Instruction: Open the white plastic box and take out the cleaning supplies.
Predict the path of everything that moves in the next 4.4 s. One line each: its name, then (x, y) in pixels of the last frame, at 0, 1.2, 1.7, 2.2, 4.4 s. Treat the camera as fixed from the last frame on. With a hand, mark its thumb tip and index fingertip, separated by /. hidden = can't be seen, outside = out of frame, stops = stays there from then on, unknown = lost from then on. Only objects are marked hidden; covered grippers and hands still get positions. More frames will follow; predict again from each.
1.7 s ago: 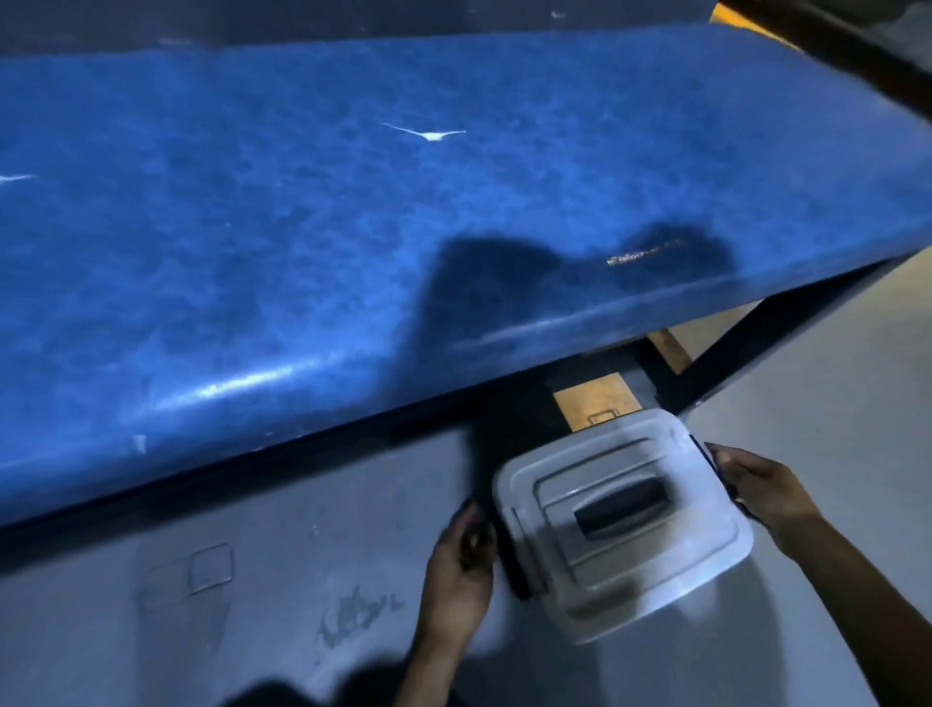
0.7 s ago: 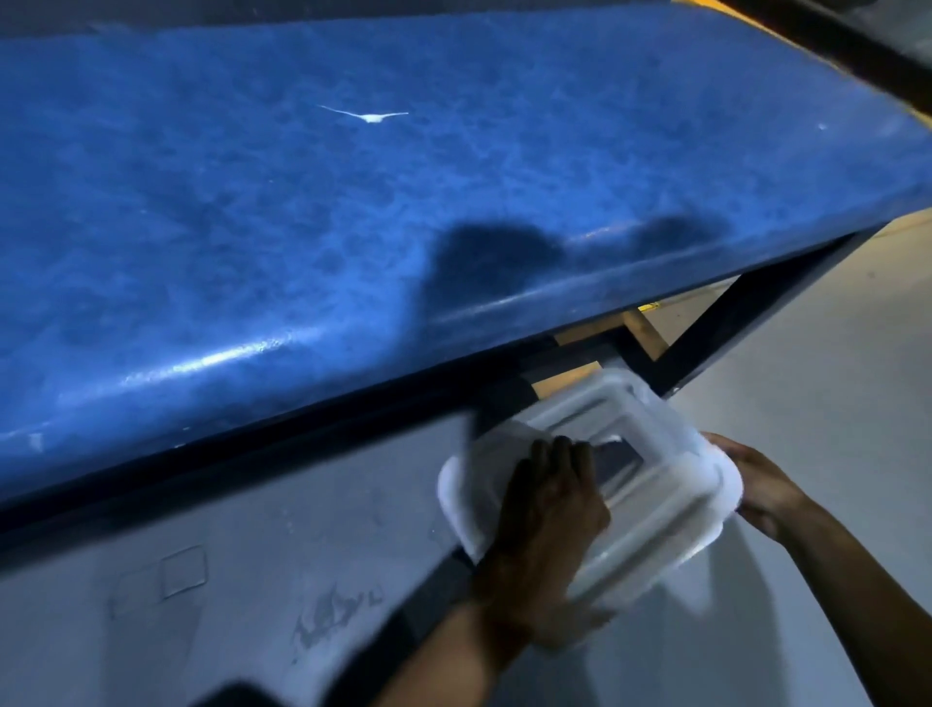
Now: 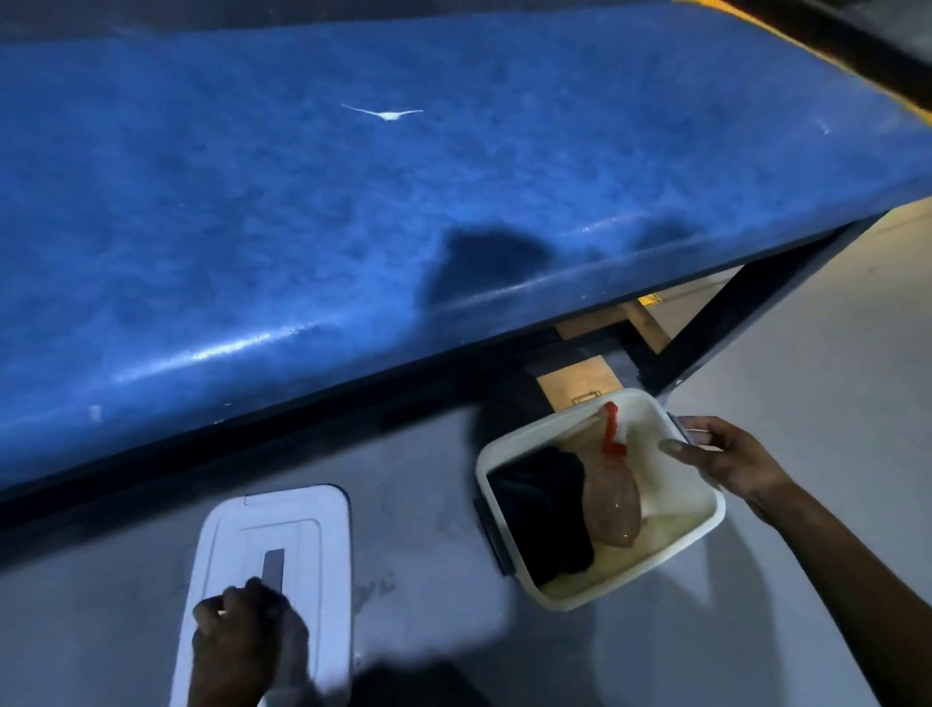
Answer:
pink spray bottle: (610, 488) (641, 478) (503, 484) (363, 491) (362, 507)
blue cloth: (542, 507) (564, 517) (355, 509) (227, 584) (239, 578)
blue cloth: hidden hidden (512, 526) (512, 526) (364, 619)
left hand: (266, 624)/(259, 637) (596, 470)/(596, 450) (259, 496)/(262, 471) (227, 608)/(214, 592) (245, 631)/(233, 590)
right hand: (664, 444)/(672, 430) (617, 483)/(637, 443) unknown

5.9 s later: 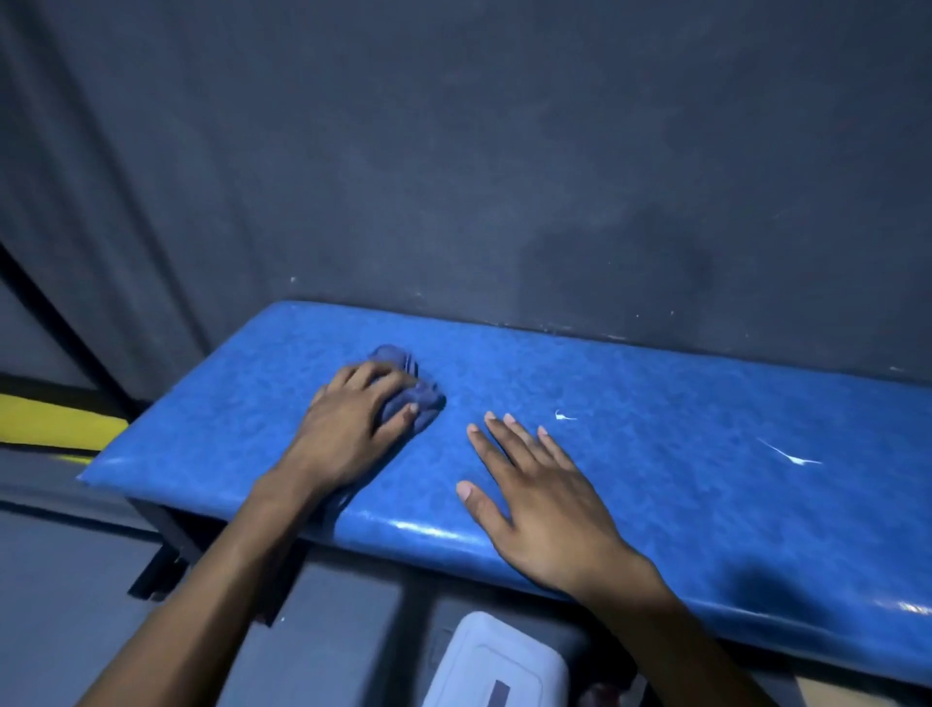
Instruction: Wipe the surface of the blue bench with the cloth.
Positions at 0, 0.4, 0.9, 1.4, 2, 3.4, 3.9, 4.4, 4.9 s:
blue cloth: (400, 394) (439, 383) (419, 411) (398, 411) (432, 382) (591, 418) (584, 448) (552, 430) (555, 435)
left hand: (411, 409)/(412, 393) (444, 406)/(446, 387) (425, 447)/(427, 418) (404, 434)/(406, 414) (447, 399)/(449, 359) (625, 445)/(629, 412) (626, 482)/(627, 446) (585, 456)/(583, 425) (576, 467)/(584, 437)
right hand: (465, 484)/(474, 422) (467, 480)/(490, 413) (468, 483)/(495, 421) (467, 483)/(493, 419) (584, 434)/(602, 382) (683, 457)/(663, 407) (688, 456)/(667, 409) stops

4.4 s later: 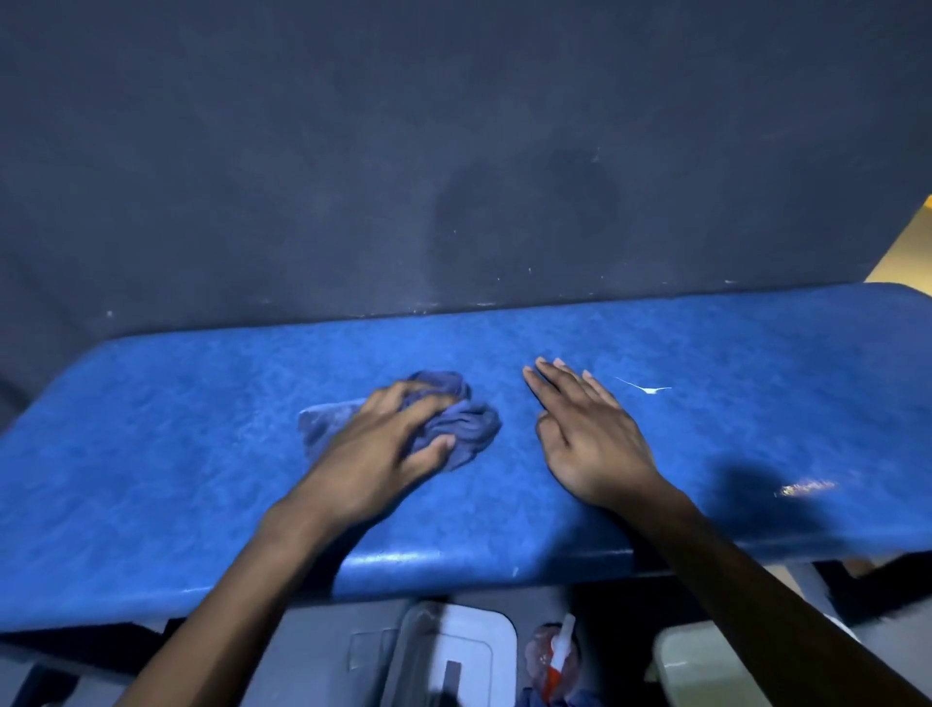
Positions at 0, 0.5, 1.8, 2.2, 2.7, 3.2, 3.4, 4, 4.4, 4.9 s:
blue cloth: (415, 423) (421, 428) (662, 386) (657, 385) (650, 395) (648, 393) (587, 385) (569, 364) (502, 391) (538, 400)
left hand: (448, 442)/(451, 407) (442, 455)/(452, 420) (686, 397)/(678, 367) (694, 394)/(672, 370) (691, 403)/(675, 374) (706, 395)/(688, 367) (627, 371)/(609, 350) (610, 348)/(581, 332) (536, 371)/(510, 347) (572, 394)/(557, 361)
right hand: (549, 413)/(531, 368) (550, 414)/(531, 367) (747, 410)/(752, 365) (752, 412)/(750, 368) (754, 415)/(749, 370) (752, 413)/(749, 368) stops

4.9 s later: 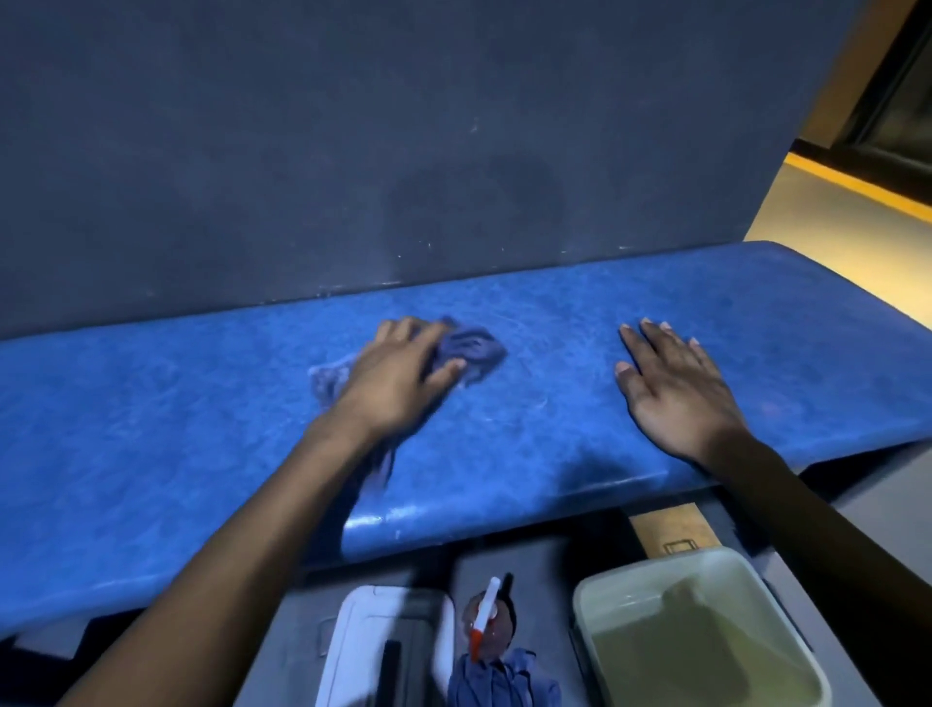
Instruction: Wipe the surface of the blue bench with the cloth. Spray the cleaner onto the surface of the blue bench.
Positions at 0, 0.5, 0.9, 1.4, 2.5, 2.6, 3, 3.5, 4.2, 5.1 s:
pink spray bottle: (489, 621) (489, 621) (489, 621) (489, 621) (476, 635) (466, 664) outside (161, 658) outside outside
blue cloth: (417, 367) (426, 381) (286, 471) (375, 638) (361, 672) stops
left hand: (460, 361)/(451, 332) (470, 376)/(467, 346) (323, 441)/(313, 394) (380, 665)/(382, 626) (482, 634)/(486, 613) (482, 630)/(498, 619) (422, 650)/(427, 663) (178, 436)/(211, 471) outside outside
right hand: (625, 364)/(631, 324) (618, 358)/(626, 329) (417, 468)/(413, 411) (418, 463)/(410, 407) (421, 456)/(408, 407) (421, 456)/(411, 407) (417, 464)/(407, 408) (342, 469)/(348, 401) (125, 491)/(145, 421) (124, 491)/(149, 427)

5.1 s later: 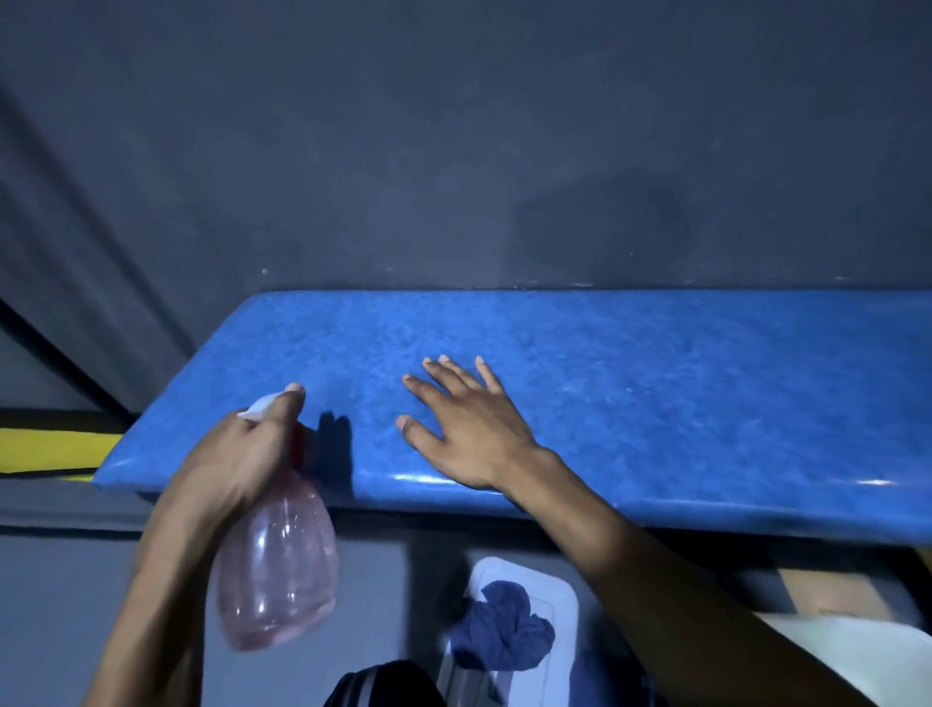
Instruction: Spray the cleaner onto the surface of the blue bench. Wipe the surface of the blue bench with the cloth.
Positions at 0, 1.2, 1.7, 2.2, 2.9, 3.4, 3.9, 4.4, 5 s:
pink spray bottle: (277, 542) (505, 561) (615, 561) (767, 576) (777, 568) (737, 683) (628, 589) (619, 595) (619, 595)
blue cloth: (604, 681) (604, 681) (604, 681) (604, 681) (604, 681) (604, 681) (604, 681) (604, 681) outside
left hand: (294, 378)/(313, 425) (550, 390)/(559, 421) (678, 386)/(670, 443) (866, 417)/(843, 455) (873, 403)/(826, 451) (781, 634)/(788, 614) (656, 574)/(656, 567) (673, 706)/(673, 654) outside/(711, 696)
right hand: (404, 417)/(410, 373) (645, 433)/(665, 376) (720, 419)/(730, 369) (895, 421)/outside (893, 420)/outside (849, 422)/(858, 388) (771, 459)/(772, 408) stops

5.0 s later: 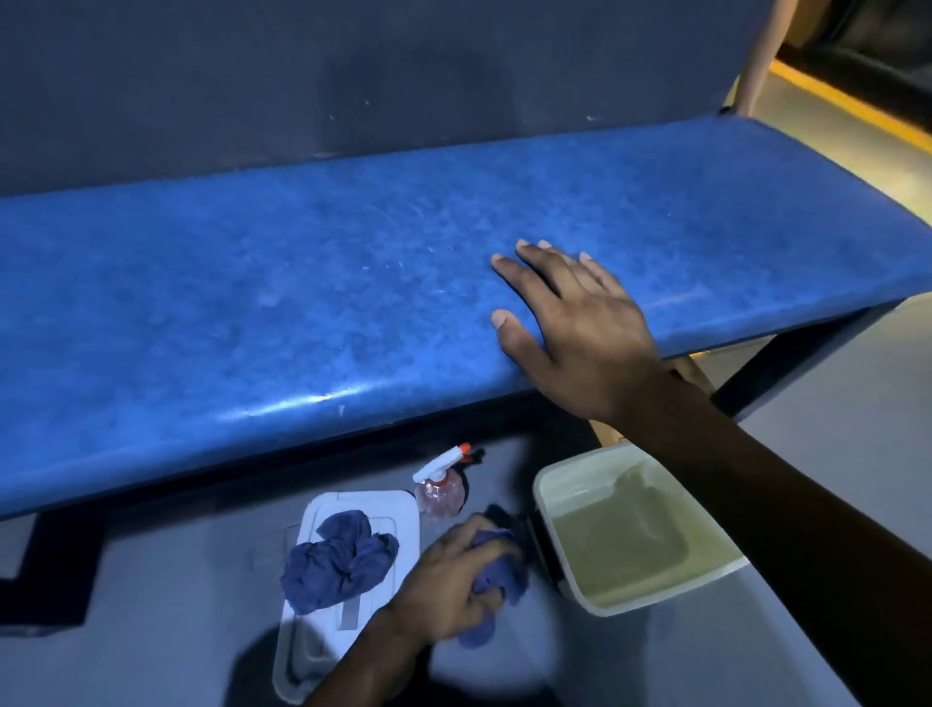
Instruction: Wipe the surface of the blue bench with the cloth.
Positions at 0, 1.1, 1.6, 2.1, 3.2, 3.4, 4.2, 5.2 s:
blue cloth: (491, 580) outside outside outside outside outside (283, 188) (379, 181)
left hand: (493, 591)/(516, 550) (9, 309)/(31, 268) (14, 293)/(15, 225) outside/(46, 275) (77, 349)/(64, 326) (87, 297)/(55, 277) (334, 184)/(313, 175) (402, 208)/(393, 192)
right hand: (506, 312)/(509, 256) (56, 365)/(106, 277) (52, 364)/(101, 279) (53, 367)/(97, 280) (112, 359)/(151, 262) (367, 312)/(399, 243) (393, 308)/(420, 236) (388, 320)/(434, 239)

